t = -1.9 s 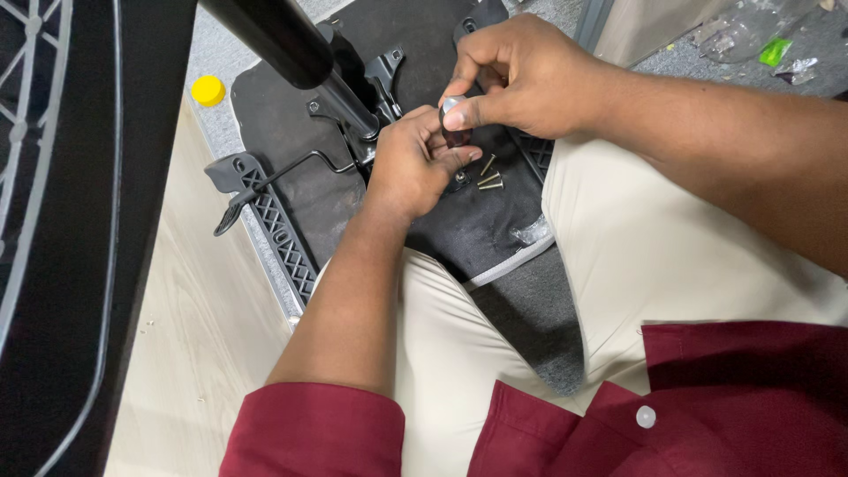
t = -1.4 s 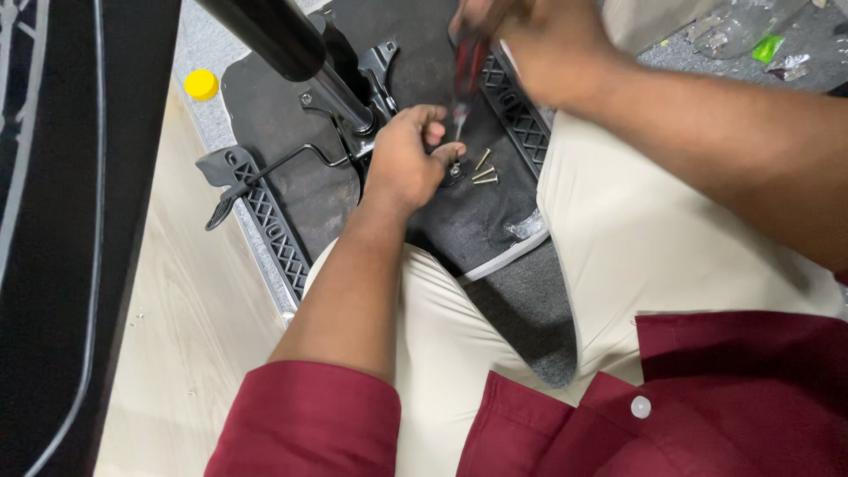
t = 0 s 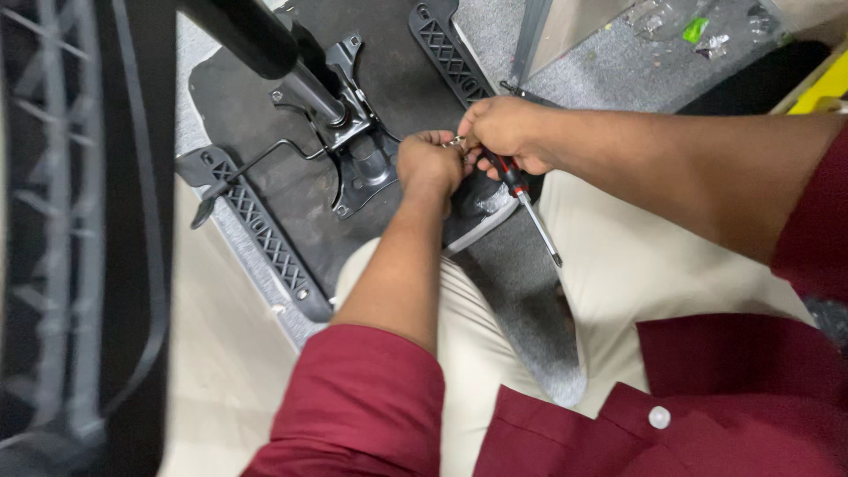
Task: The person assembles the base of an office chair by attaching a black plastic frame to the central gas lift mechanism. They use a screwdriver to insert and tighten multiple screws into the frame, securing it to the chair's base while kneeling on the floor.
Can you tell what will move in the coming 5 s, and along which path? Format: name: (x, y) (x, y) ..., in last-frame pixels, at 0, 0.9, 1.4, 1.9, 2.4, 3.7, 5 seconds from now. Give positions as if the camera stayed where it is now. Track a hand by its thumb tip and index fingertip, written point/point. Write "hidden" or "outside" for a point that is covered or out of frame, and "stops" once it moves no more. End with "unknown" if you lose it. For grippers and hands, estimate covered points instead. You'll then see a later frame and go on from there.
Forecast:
red and black screwdriver: (521, 195) hidden hidden hidden hidden hidden (518, 239)
bunch of metal screws: (457, 142) hidden hidden hidden hidden hidden (407, 124)
black office chair: (347, 133) (347, 133) (347, 133) (347, 133) (305, 102) (348, 19) (348, 19)
left hand: (466, 139)/(461, 142) (607, 133)/(496, 81) unknown

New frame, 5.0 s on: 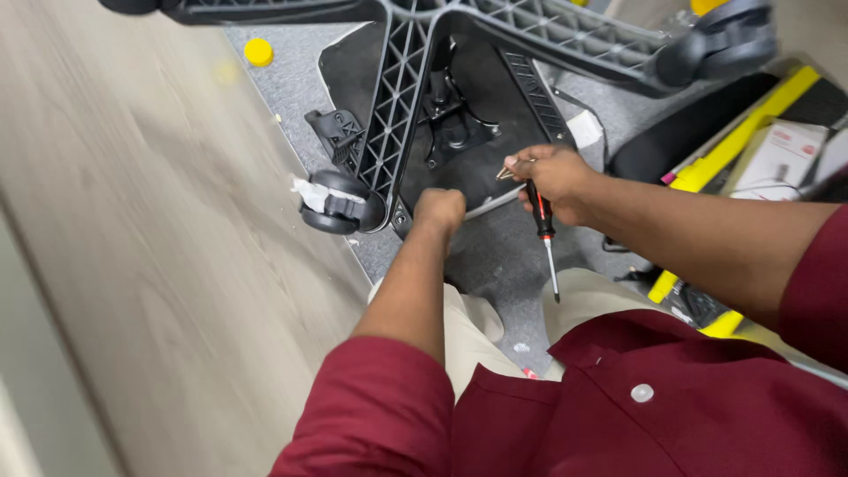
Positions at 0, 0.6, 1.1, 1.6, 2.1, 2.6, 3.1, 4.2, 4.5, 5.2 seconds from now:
red and black screwdriver: (546, 233) (545, 200) (551, 186) (551, 181) (548, 180) (545, 168) (545, 164) (549, 157) (552, 156) (554, 165)
bunch of metal screws: (507, 171) (504, 160) (505, 152) (509, 144) (504, 149) (499, 134) (507, 119) (520, 110) (520, 109) (528, 121)
left hand: (457, 206)/(454, 202) (432, 179)/(426, 180) (414, 184)/(404, 181) (451, 188)/(424, 158) (474, 194)/(425, 157) (477, 178)/(436, 136) (440, 149)/(435, 134) (429, 150)/(430, 145) (429, 147)/(429, 142) (454, 167)/(441, 153)
right hand: (506, 162)/(509, 168) (504, 152)/(507, 161) (503, 144)/(503, 151) (506, 136)/(507, 144) (503, 141)/(502, 151) (496, 127)/(499, 133) (505, 109)/(511, 116) (523, 102)/(525, 107) (522, 100)/(524, 105) (529, 111)/(527, 115)

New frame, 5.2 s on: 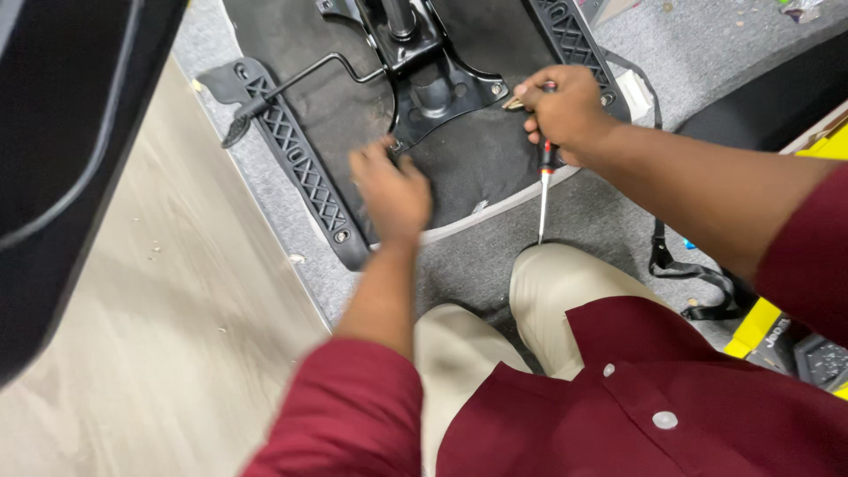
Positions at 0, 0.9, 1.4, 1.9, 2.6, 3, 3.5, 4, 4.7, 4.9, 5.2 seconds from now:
red and black screwdriver: (546, 167) (634, 161) (596, 207) (535, 271) (564, 271) (572, 276) (571, 247) (555, 160) (539, 147) (545, 163) (536, 204)
bunch of metal screws: (514, 102) (620, 92) (569, 139) (504, 207) (497, 213) (493, 214) (478, 194) (357, 229) hidden hidden hidden
black office chair: (413, 53) (439, 38) (403, 44) (354, 67) (362, 88) (362, 88) (362, 88) (345, 72) (351, 65) (361, 62) (374, 49)
left hand: (406, 161)/(389, 140) (431, 186)/(434, 198) (369, 194)/(375, 197) (291, 213)/(296, 220) (482, 198)/(488, 201) (477, 208)/(488, 214) (469, 196)/(481, 188) (370, 230)/(364, 221) (343, 234)/(350, 228) (332, 235)/(340, 230) (299, 220)/(307, 215)
right hand: (515, 86)/(514, 92) (635, 90)/(628, 90) (573, 133)/(578, 136) (507, 195)/(509, 204) (496, 200)/(496, 204) (489, 206)/(487, 204) (493, 189)/(481, 181) (510, 63)/(517, 87) (467, 71)/(480, 93) (481, 84)/(490, 108) (489, 108)/(495, 134)

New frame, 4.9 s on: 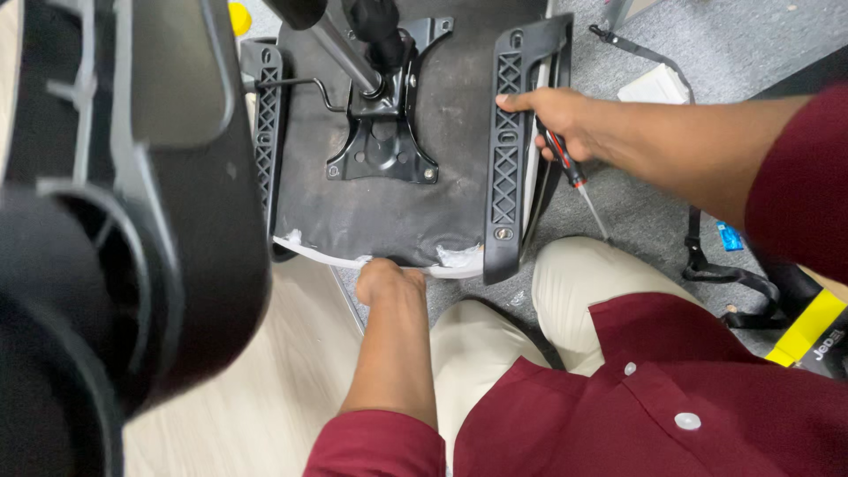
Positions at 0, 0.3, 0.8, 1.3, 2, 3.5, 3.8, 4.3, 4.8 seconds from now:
red and black screwdriver: (574, 175) (565, 219) (538, 260) (600, 193) (641, 137) (629, 207) (638, 215) (644, 226) (660, 195)
bunch of metal screws: hidden hidden (298, 244) (315, 251) (353, 262) hidden hidden (478, 148) (415, 218)
black office chair: (378, 103) (389, 89) (400, 99) (396, 81) (405, 77) (417, 137) (439, 114) (420, 109) (410, 111)
left hand: (373, 258)/(381, 252) (342, 247)/(351, 241) (302, 241)/(312, 232) (321, 246)/(332, 236) (380, 256)/(381, 267) (474, 165)/(472, 141) (466, 164)/(470, 144) (463, 161)/(474, 148) (413, 220)/(403, 217)
right hand: (498, 104)/(511, 125) (507, 127)/(518, 151) (498, 158)/(513, 187) (586, 81)/(595, 115) (581, 62)/(597, 82) (587, 122)/(594, 141) (580, 141)/(592, 151) (577, 153)/(586, 166) (586, 131)/(598, 148)

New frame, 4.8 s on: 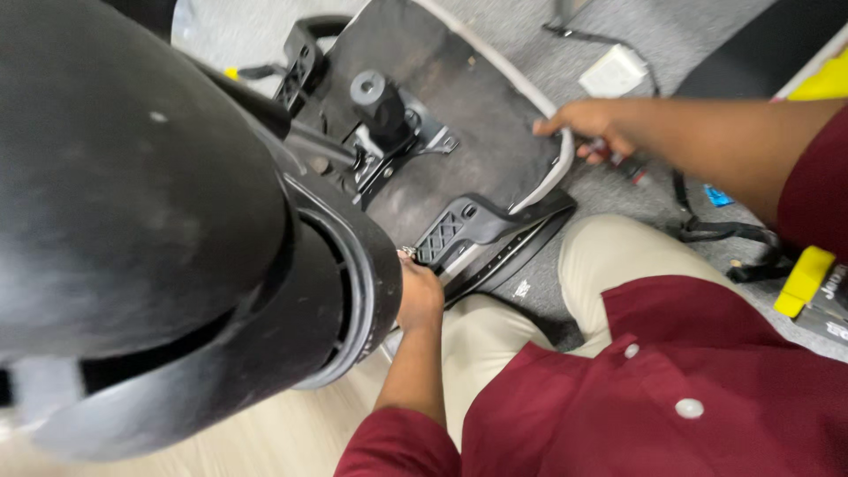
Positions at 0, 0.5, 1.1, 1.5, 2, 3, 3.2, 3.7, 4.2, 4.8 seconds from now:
red and black screwdriver: (628, 166) (615, 137) (607, 159) (601, 204) (593, 201) (579, 129) (583, 152) (552, 189) (568, 196) (609, 122)
bunch of metal screws: (408, 253) (373, 257) (335, 260) (313, 263) (330, 259) (372, 251) (359, 242) (314, 237) (342, 251) (384, 277)
black office chair: (371, 164) (362, 156) (360, 131) (362, 108) (350, 99) (352, 107) (366, 94) (354, 91) stops
left hand: (406, 256)/(398, 255) (425, 298)/(409, 307) (357, 262)/(359, 259) (319, 262)/(329, 252) (398, 255)/(412, 236) (373, 257)/(378, 241) (360, 249)/(366, 235) (310, 239)/(319, 229) (335, 256)/(349, 248) (389, 274)/(392, 263)
right hand: (539, 129)/(557, 139) (508, 121)/(530, 126) (510, 124)/(533, 137) (506, 160)/(533, 174) (504, 149)/(529, 167) (495, 77)/(515, 89) (504, 90)/(523, 107) (489, 121)/(509, 142) (511, 116)/(531, 140) (540, 56)/(563, 73)

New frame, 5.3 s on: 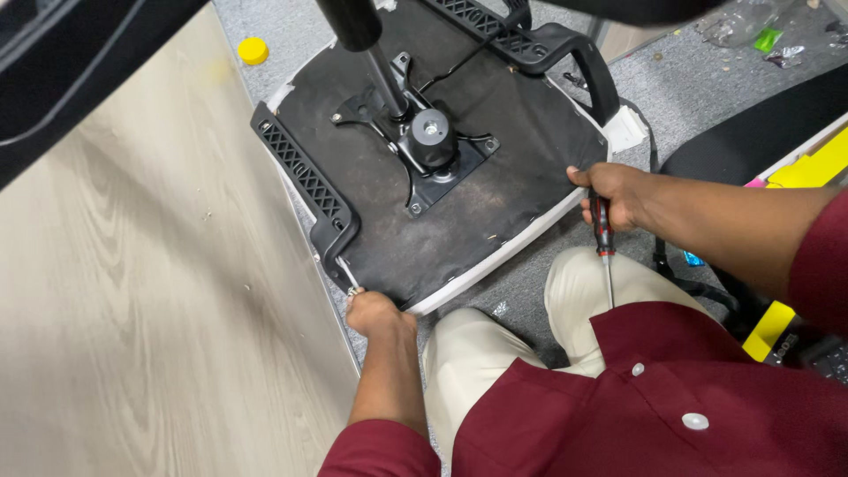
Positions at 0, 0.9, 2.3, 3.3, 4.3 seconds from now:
red and black screwdriver: (604, 246) (598, 242) (595, 244) (519, 236) (545, 213)
bunch of metal screws: (355, 291) (361, 285) (368, 274) (430, 245) (441, 266)
black office chair: (408, 125) (404, 121) (410, 117) (427, 131) (427, 131)
left hand: (354, 298)/(363, 287) (359, 287)/(373, 281) (363, 280)/(376, 276) (425, 245)/(420, 237) (427, 220)/(422, 208)
right hand: (569, 170)/(584, 193) (572, 160)/(580, 188) (571, 167)/(579, 186) (518, 172)/(535, 171) (531, 153)/(535, 126)

